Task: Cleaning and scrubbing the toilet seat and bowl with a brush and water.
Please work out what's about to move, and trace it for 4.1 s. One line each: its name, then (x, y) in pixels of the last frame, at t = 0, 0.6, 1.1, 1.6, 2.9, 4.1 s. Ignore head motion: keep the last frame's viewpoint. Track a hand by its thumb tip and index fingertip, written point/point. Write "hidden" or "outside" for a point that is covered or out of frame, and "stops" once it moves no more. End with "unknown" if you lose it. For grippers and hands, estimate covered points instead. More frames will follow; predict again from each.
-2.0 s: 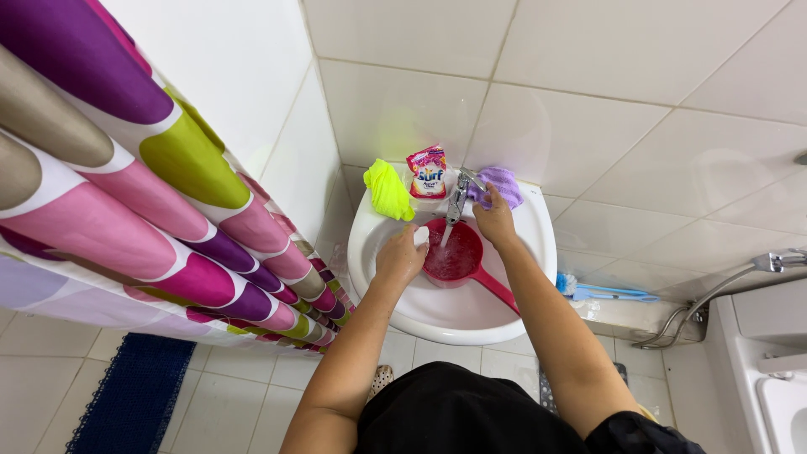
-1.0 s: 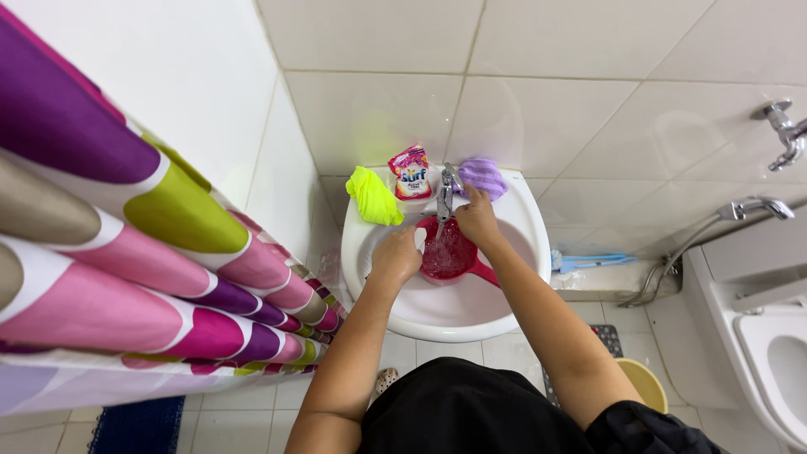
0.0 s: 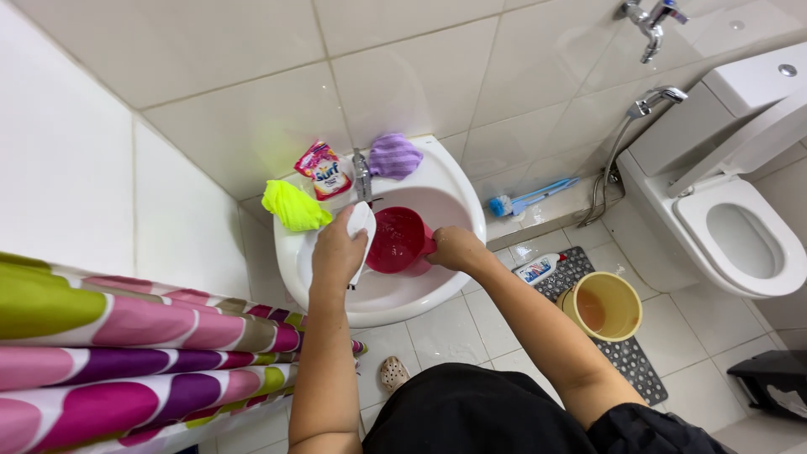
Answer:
red plastic water dipper: (396, 240) (564, 234) (752, 274) (796, 269) (739, 257) (731, 233)
white scrub brush: (361, 233) (543, 203) (749, 236) (780, 245) (669, 233) (676, 217)
left hand: (365, 232)/(351, 206) (547, 219)/(541, 180) (729, 250)/(763, 240) (773, 247)/(780, 235) (672, 235)/(669, 227) (675, 220)/(673, 210)
right hand: (429, 260)/(438, 252) (555, 267)/(557, 263) (693, 309)/(690, 312) (733, 303)/(734, 310) (704, 278)/(701, 285) (696, 255)/(693, 261)

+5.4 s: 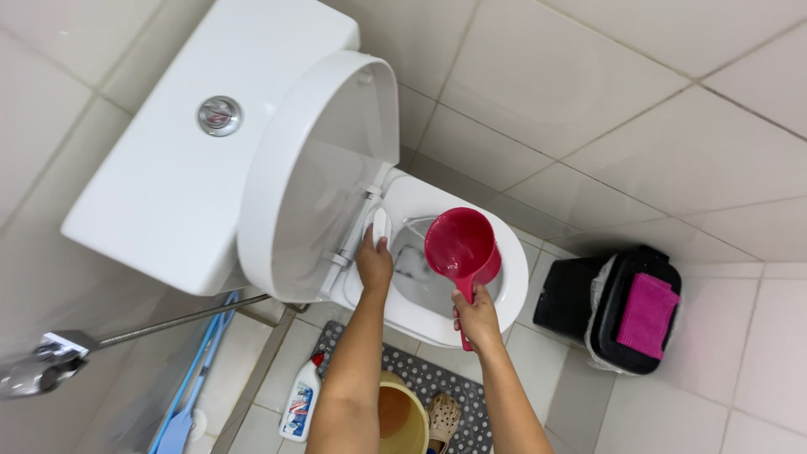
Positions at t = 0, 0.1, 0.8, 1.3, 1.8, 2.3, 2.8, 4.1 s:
red plastic water dipper: (462, 246) (467, 242) (520, 226) (568, 289) (553, 315) (531, 340) (472, 332) (547, 339)
white scrub brush: (378, 228) (394, 218) (456, 209) (480, 225) (493, 273) (424, 308) (356, 294) (460, 302)
left hand: (389, 239)/(377, 223) (401, 231)/(390, 214) (454, 221)/(449, 203) (474, 239)/(474, 216) (495, 282)/(502, 262) (436, 323)/(429, 296) (362, 309)/(352, 286) (486, 338)/(473, 299)
right hand: (454, 291)/(458, 292) (457, 288)/(462, 287) (510, 272)/(515, 274) (553, 329)/(554, 333) (537, 361)/(540, 364) (512, 387)/(515, 388) (456, 389)/(464, 389) (533, 375)/(526, 374)

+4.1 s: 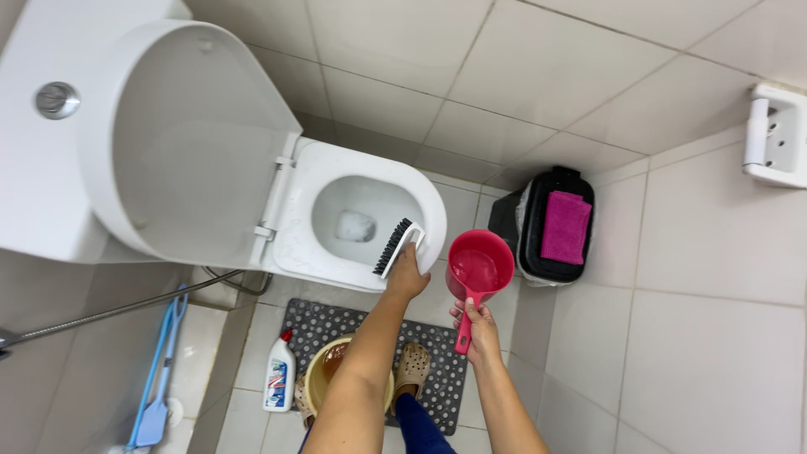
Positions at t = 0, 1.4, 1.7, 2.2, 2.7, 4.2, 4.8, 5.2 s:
red plastic water dipper: (479, 265) (436, 247) (415, 254) (406, 259) (295, 168) (301, 11) (345, 124) (304, 127)
white scrub brush: (400, 248) (168, 207) (213, 216) (248, 229) (195, 236) (261, 106) (291, 169) (258, 178)
white toilet seat: (359, 217) (237, 131) (218, 150) stops
left hand: (428, 276)/(411, 243) (223, 201)/(197, 189) (248, 229)/(230, 199) (265, 243)/(254, 218) (218, 240)/(198, 220) (281, 108)/(272, 93) (307, 172)/(301, 165) (264, 183)/(251, 175)
right hand: (471, 298)/(466, 299) (435, 301)/(431, 301) (416, 310)/(413, 311) (405, 308)/(407, 306) (321, 257)/(332, 239) (321, 98)/(321, 79) (358, 183)/(362, 178) (321, 206)/(322, 186)

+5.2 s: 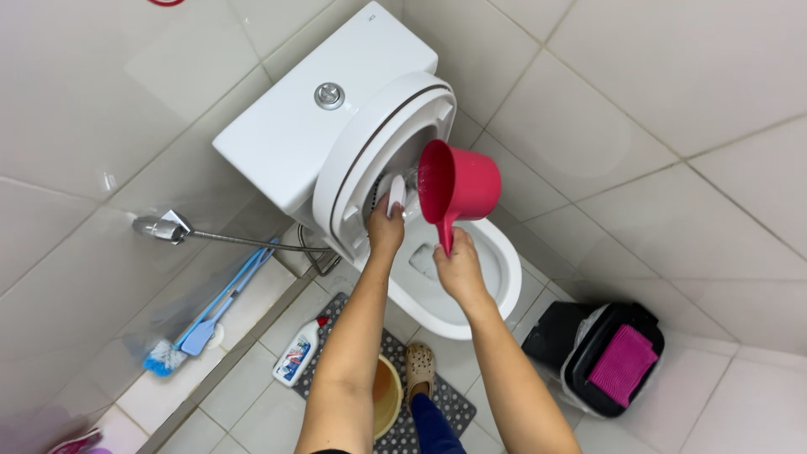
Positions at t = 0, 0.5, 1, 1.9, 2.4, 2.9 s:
red plastic water dipper: (456, 184) (438, 274) (441, 251) (539, 311) (531, 331) (473, 339)
white scrub brush: (391, 195) (388, 268) (395, 240) (475, 236) (475, 314) (358, 282)
left hand: (394, 202)/(386, 190) (388, 286)/(391, 269) (394, 252)/(390, 237) (478, 242)/(481, 229) (473, 327)/(490, 322) (363, 291)/(375, 277)
right hand: (437, 245)/(444, 231) (416, 317)/(422, 310) (418, 301)/(426, 288) (503, 350)/(513, 341) (488, 363)/(502, 357) (433, 387)/(447, 376)

